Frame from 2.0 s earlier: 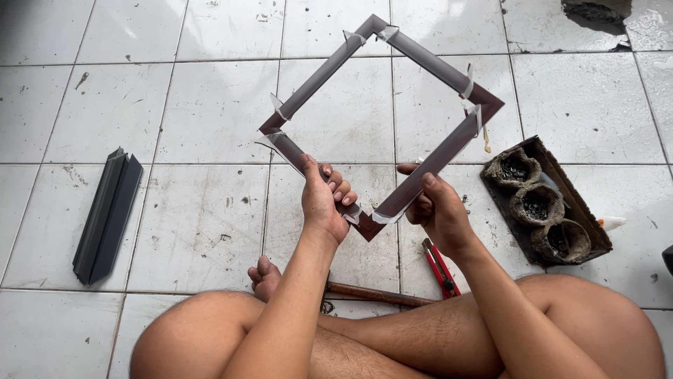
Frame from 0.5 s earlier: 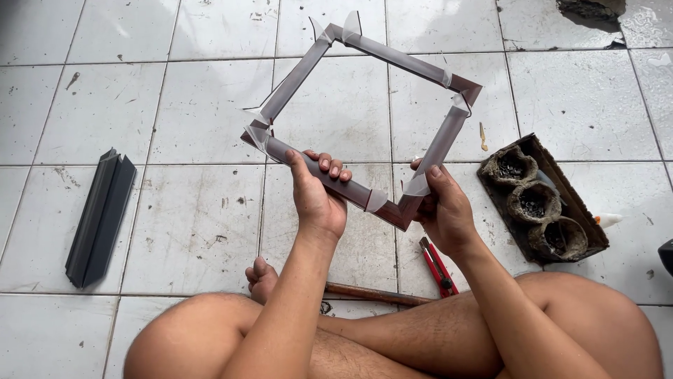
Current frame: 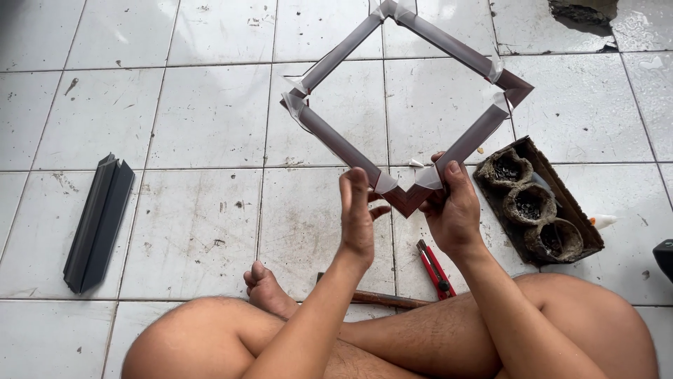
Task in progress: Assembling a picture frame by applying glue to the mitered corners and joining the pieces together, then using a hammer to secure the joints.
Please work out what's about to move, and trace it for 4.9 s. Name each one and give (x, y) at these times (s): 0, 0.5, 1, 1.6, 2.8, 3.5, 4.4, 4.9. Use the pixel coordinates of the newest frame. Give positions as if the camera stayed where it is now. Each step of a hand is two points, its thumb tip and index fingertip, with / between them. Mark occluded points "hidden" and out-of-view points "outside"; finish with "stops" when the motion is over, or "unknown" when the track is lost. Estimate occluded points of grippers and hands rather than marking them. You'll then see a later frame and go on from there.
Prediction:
rectangular picture frame: (404, 103) (407, 94) (406, 100) (408, 108) (390, 136) (436, 88) (377, 132) (379, 139)
left hand: (354, 167)/(368, 167) (419, 194)/(417, 199) (357, 171)/(391, 176) (414, 199)/(409, 175) (333, 161)/(350, 171) (410, 217)/(403, 189) (292, 150)/(307, 153) (296, 153)/(309, 156)
right hand: (451, 164)/(435, 160) (453, 164)/(436, 160) (450, 163)/(433, 158) (454, 167)/(437, 157) (460, 153)/(436, 160) (465, 157)/(439, 152) (474, 151)/(433, 146) (456, 155)/(433, 148)

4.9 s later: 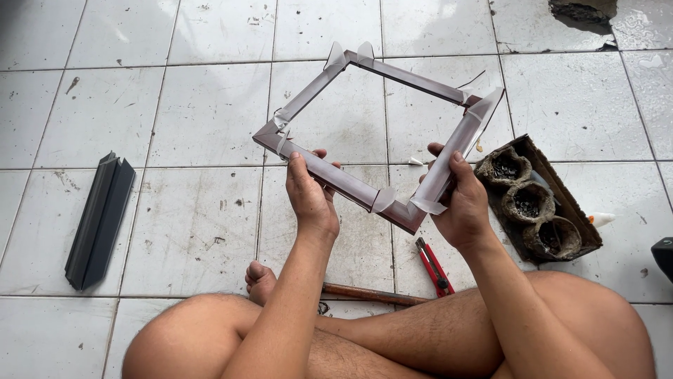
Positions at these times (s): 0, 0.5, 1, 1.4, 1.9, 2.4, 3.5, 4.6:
rectangular picture frame: (379, 137) (384, 122) (411, 128) (411, 118) (409, 119) (410, 115) (409, 100) (421, 82)
left hand: (296, 152)/(308, 155) (295, 148)/(314, 151) (421, 205)/(412, 203) (423, 205)/(414, 205) (400, 191)/(410, 207) (440, 222)/(416, 201) (359, 181)/(401, 204) (349, 178)/(340, 155)
right hand: (455, 153)/(432, 147) (461, 155)/(440, 147) (476, 152)/(458, 147) (477, 150)/(461, 146) (478, 154)/(462, 150) (476, 155)/(460, 150) (476, 158)/(462, 154) (410, 160)/(404, 143)

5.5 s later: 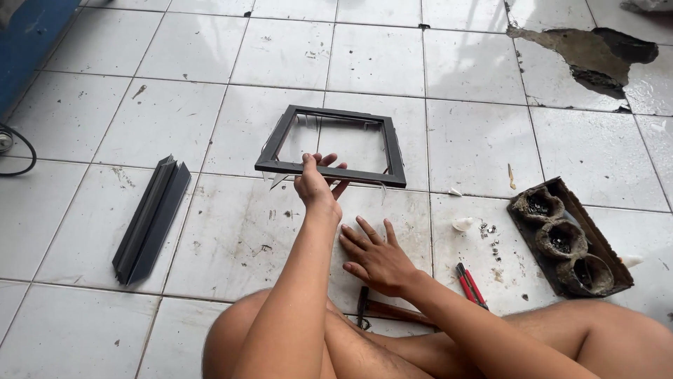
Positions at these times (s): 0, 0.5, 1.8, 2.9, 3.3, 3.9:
rectangular picture frame: (334, 144) (355, 160) stops
left hand: (305, 156)/(317, 158) (321, 177)/(319, 184) (431, 239)/(403, 257) (393, 260)/(380, 236) (399, 263)/(384, 244) (365, 274)/(364, 269)
right hand: (343, 263)/(339, 236) (407, 200)/(410, 194) (496, 246)/(499, 243) (393, 214)/(380, 208) (390, 218)/(380, 191) (396, 311)/(400, 292)

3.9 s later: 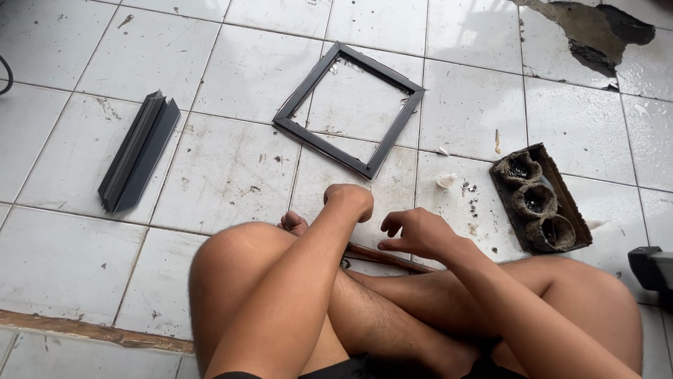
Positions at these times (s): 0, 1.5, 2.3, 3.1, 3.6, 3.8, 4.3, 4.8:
small hammer with wooden handle: (381, 257) (403, 177) (403, 175) (401, 183) (406, 176) (406, 175) (404, 177) (406, 185)
left hand: (354, 215)/(354, 214) (365, 203)/(374, 180) stops
right hand: (380, 246)/(386, 233) (409, 191)/(398, 164) (407, 190)/(394, 162) (407, 198)/(392, 168) (410, 193)/(399, 162) (408, 192)/(398, 160) (406, 194)/(395, 163) (408, 203)/(405, 176)

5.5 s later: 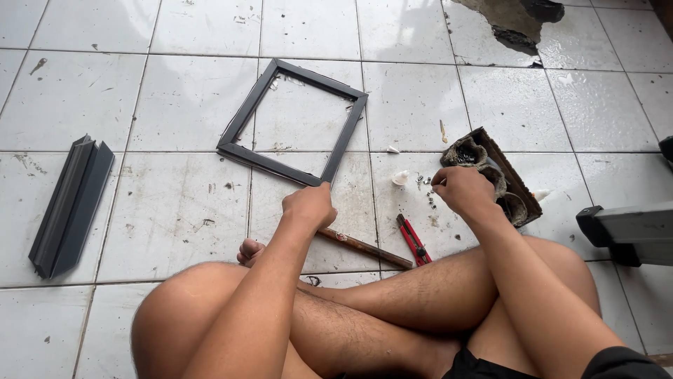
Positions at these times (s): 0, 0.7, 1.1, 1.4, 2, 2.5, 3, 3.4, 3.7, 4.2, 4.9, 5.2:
small hammer with wooden handle: (357, 244) (357, 244) (357, 244) (357, 244) (357, 244) (357, 183) (350, 186) (347, 192) stops
left hand: (328, 210)/(323, 192) (323, 225)/(322, 216) (319, 227)/(321, 226) (319, 227)/(322, 226) (316, 225)/(316, 225) (313, 230)/(318, 203) (317, 222)/(324, 195) stops
right hand: (438, 188)/(436, 185) (391, 198)/(393, 196) (328, 179)/(323, 175) (327, 181)/(322, 176) (332, 209)/(338, 205) (362, 197)/(361, 193) (356, 195)/(348, 173) (350, 200)/(333, 176) stops

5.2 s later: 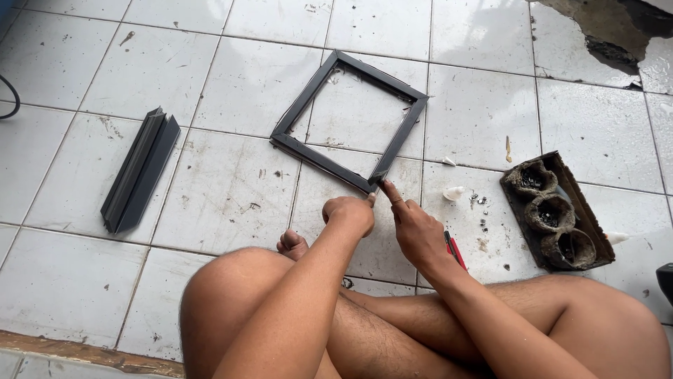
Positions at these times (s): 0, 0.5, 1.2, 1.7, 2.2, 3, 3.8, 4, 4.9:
rectangular picture frame: (350, 120) (350, 120) (347, 119) (457, 50) (419, 101) (406, 105) (389, 138) stops
small hammer with wooden handle: (395, 199) (393, 228) (390, 258) stops
left hand: (355, 224)/(371, 198) (363, 177)/(361, 168) (311, 119)/(319, 129) (324, 144)/(338, 161) (402, 159)/(384, 156) (389, 149)/(376, 148) (396, 199)/(376, 192) (389, 210)/(370, 196) (402, 212)/(387, 207)
right hand: (398, 210)/(387, 179) (388, 238)/(400, 244) (335, 182)/(336, 165) (456, 95)/(455, 89) (463, 153)/(456, 148) (419, 189)/(412, 186) (413, 185)/(412, 198) stops

